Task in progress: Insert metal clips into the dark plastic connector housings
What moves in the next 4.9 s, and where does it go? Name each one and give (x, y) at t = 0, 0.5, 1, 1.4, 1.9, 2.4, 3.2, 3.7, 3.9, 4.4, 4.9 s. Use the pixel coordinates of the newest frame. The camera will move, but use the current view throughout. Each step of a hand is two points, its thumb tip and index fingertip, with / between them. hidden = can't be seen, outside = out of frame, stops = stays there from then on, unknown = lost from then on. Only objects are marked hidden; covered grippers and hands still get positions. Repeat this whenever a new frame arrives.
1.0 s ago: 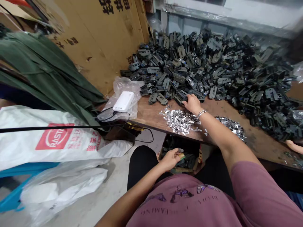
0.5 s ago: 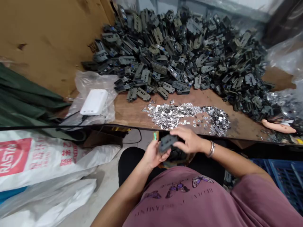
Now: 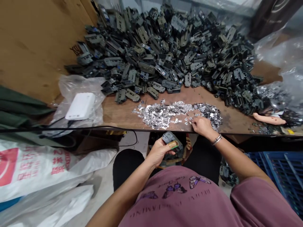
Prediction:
dark plastic connector housing: (171, 141) (174, 141) (169, 148) (169, 149) (166, 150) (167, 150) (170, 154) (161, 151) (159, 151) (162, 149) (162, 151)
small metal clip: (191, 122) (183, 138) (176, 144) hidden hidden hidden hidden hidden hidden hidden hidden
small metal clip: hidden hidden hidden hidden hidden hidden hidden hidden (181, 123) (164, 146) hidden
left hand: (178, 144)/(174, 141) (182, 147)/(177, 138) (179, 153)/(173, 145) (178, 153)/(172, 144) (175, 155)/(169, 147) (174, 155)/(169, 147) (174, 159)/(174, 150) (167, 147)/(164, 145) (165, 145)/(162, 146) (168, 153)/(167, 144) (169, 156)/(163, 152)
right hand: (194, 123)/(194, 124) (186, 138)/(184, 141) (182, 147)/(177, 148) (180, 143)/(178, 139) (176, 146)/(171, 141) (177, 144)/(175, 141) (175, 152)/(171, 144) (179, 121)/(180, 121) (182, 123)/(182, 124) (168, 147)/(166, 148) (169, 151)/(162, 150)

